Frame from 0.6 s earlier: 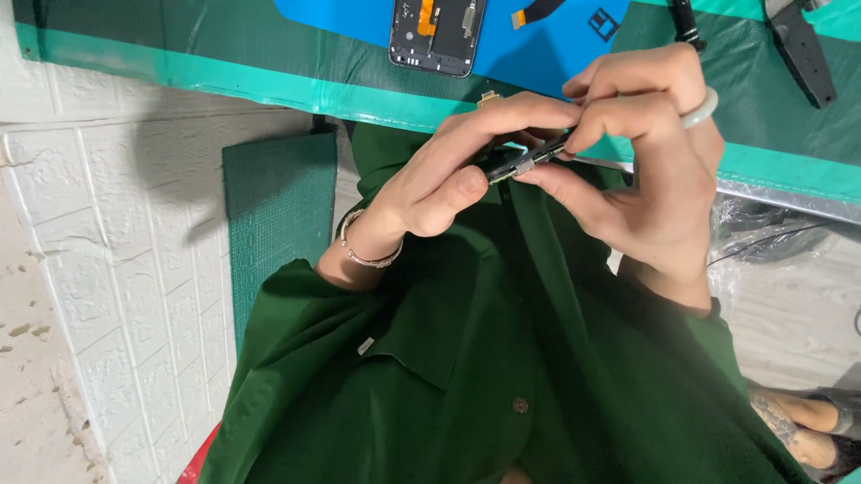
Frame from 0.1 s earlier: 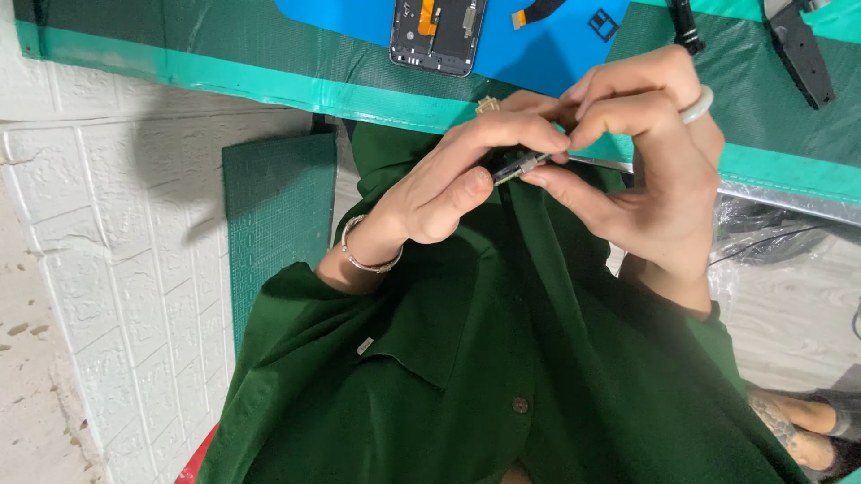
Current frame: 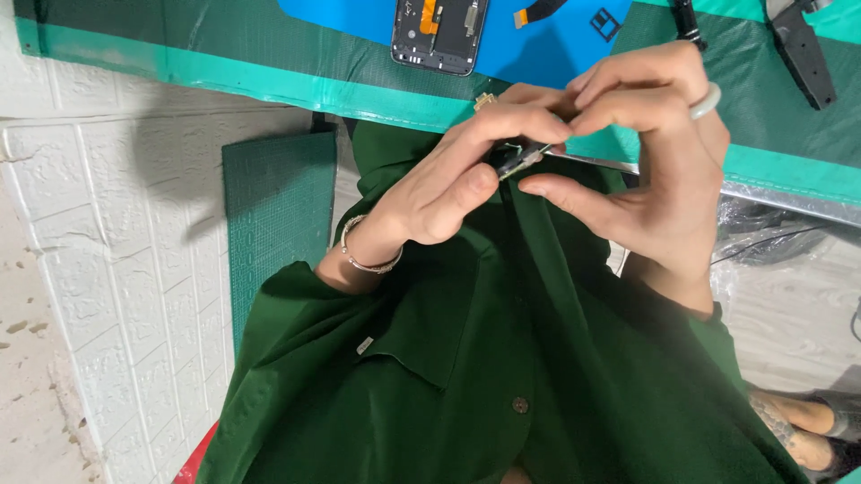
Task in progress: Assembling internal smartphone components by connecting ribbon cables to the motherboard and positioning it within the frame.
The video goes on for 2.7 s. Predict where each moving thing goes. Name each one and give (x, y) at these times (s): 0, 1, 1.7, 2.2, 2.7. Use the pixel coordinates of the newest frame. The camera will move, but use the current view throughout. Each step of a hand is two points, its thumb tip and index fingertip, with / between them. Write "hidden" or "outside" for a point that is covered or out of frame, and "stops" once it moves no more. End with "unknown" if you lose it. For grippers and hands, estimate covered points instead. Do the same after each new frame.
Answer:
black smartphone frame with motherboard: (517, 159) (548, 151) (513, 171) (509, 175) (518, 167)
left hand: (488, 176)/(561, 138) (522, 170)/(578, 120) (514, 126)/(577, 91) (499, 129)/(563, 75) (529, 210)/(543, 69)
right hand: (522, 172)/(579, 122) (529, 169)/(569, 155) (532, 154)/(573, 88) (515, 176)/(548, 101) (522, 181)/(565, 91)

